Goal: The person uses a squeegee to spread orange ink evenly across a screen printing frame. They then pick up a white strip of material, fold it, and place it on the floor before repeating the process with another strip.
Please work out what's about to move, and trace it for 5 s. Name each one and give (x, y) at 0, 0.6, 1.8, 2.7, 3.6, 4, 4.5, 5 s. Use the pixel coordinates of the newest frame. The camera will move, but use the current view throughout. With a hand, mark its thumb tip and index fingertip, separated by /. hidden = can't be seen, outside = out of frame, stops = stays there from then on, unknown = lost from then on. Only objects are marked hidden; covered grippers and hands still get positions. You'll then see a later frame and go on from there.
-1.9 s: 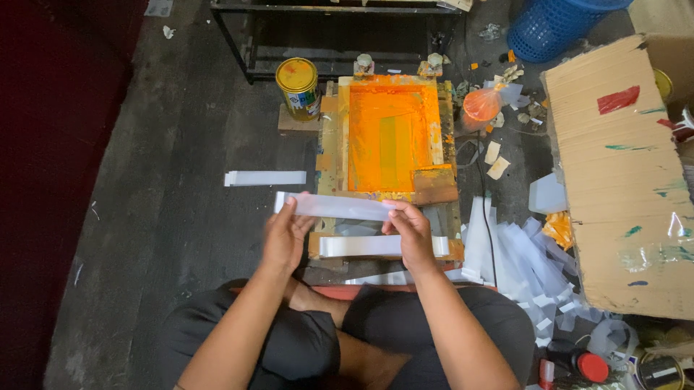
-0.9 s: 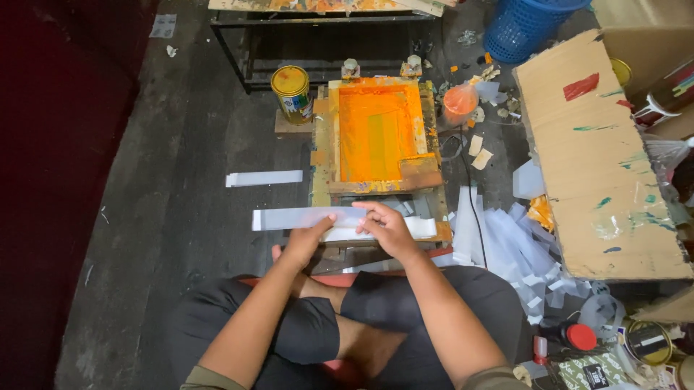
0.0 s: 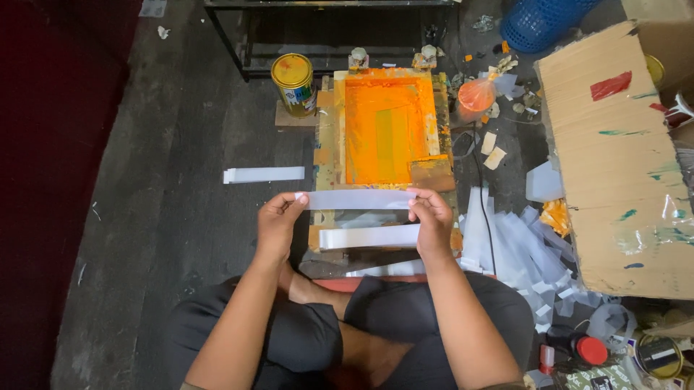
translucent white strip: (357, 199) (357, 198) (362, 200) (397, 219) (397, 223) (385, 222) (354, 217) (332, 213)
left hand: (307, 197)/(306, 196) (305, 199)/(302, 201) (315, 206)/(309, 193) (345, 226)/(344, 212) (346, 222)/(351, 218) (325, 204)/(330, 210) (295, 197)/(302, 209) (269, 194)/(276, 208)
right hand: (411, 201)/(409, 190) (409, 200)/(409, 191) (404, 199)/(415, 191) (375, 219)/(373, 198) (365, 227)/(359, 215) (372, 222)/(366, 210) (377, 220)/(372, 207) (382, 213)/(377, 201)

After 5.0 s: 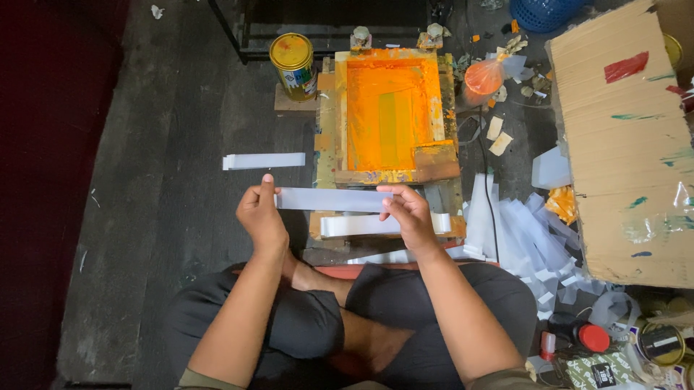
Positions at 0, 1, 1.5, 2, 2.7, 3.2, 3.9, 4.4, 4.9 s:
translucent white strip: (334, 199) (341, 191) (319, 206) (317, 217) (339, 195) (352, 187) (359, 186) (363, 184) (375, 190)
left hand: (269, 180)/(276, 194) (289, 183)/(282, 166) (337, 205)/(343, 189) (350, 217)/(347, 214) (327, 193)/(324, 192) (300, 184)/(304, 188) (305, 187)/(306, 185) (311, 192)/(308, 177) (321, 196)/(317, 182)
right hand: (385, 200)/(380, 188) (399, 190)/(397, 180) (380, 203)/(376, 192) (361, 216)/(355, 204) (399, 193)/(395, 184) (409, 188)/(407, 179) (415, 187)/(413, 182) (408, 187)/(417, 179) (405, 190)/(405, 171)

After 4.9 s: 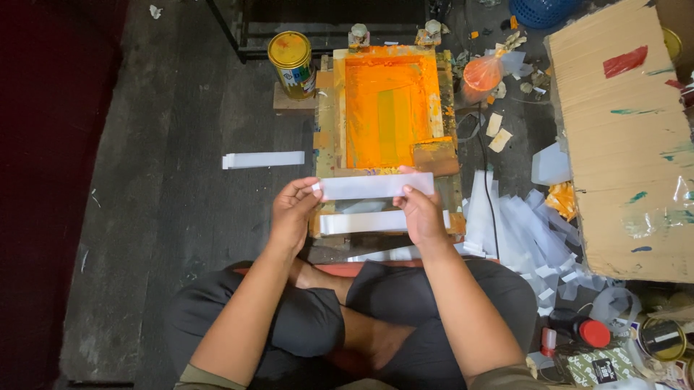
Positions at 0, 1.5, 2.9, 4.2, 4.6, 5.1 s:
translucent white strip: (374, 186) (382, 200) (340, 184) (328, 200) (334, 207) (288, 203)
left hand: (320, 192)/(316, 179) (328, 192)/(324, 188) (288, 180)/(276, 166) (324, 200)/(320, 202) (276, 197)/(273, 189) (228, 198)/(221, 193)
right hand: (404, 187)/(404, 167) (380, 200)/(376, 187) (396, 186)/(395, 181) (381, 214)/(381, 193) (384, 229)/(387, 209) (340, 223)/(344, 204)

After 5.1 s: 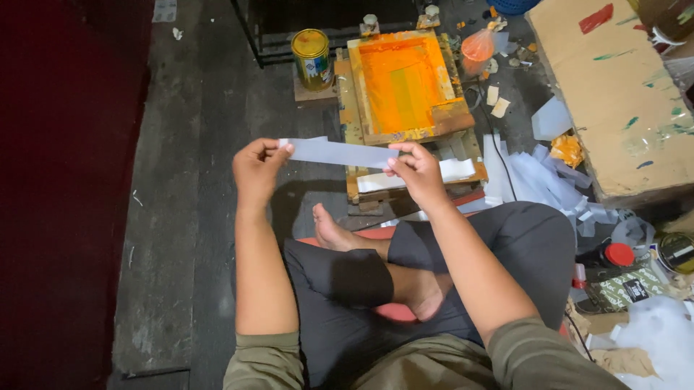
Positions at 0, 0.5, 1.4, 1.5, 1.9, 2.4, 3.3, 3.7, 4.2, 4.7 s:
translucent white strip: (339, 154) (282, 133) (289, 148) stops
left hand: (291, 149)/(285, 145) (234, 137)/(232, 126) (257, 162)/(254, 153) (260, 164)/(258, 156) (262, 165)/(257, 154) (264, 152)/(242, 138) (384, 195)/(381, 153) (384, 196)/(381, 162) (380, 192)/(379, 173) (381, 188)/(379, 170)
right hand: (390, 162)/(391, 147) (330, 131)/(328, 117) (318, 138)/(320, 133) (315, 140)/(319, 135) (300, 161)/(301, 139) (286, 165)/(286, 137) (443, 173)/(441, 145) (439, 188)/(432, 162) (441, 182)/(434, 164) (443, 179)/(438, 163)

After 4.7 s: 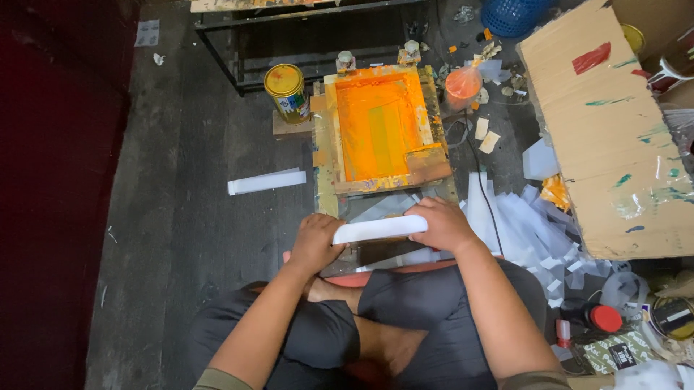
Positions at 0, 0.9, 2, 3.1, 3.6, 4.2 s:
translucent white strip: (380, 227) (381, 227) (382, 221) (373, 207) (397, 223) (410, 230)
left hand: (345, 244)/(345, 224) (350, 243)/(347, 223) (349, 237)/(344, 217) (323, 212)/(315, 202) (346, 224)/(338, 216) (355, 231)/(347, 226)
right hand: (411, 237)/(407, 218) (409, 236)/(406, 216) (411, 227)/(407, 205) (396, 207)/(390, 206) (378, 223)/(368, 210) (369, 231)/(360, 228)

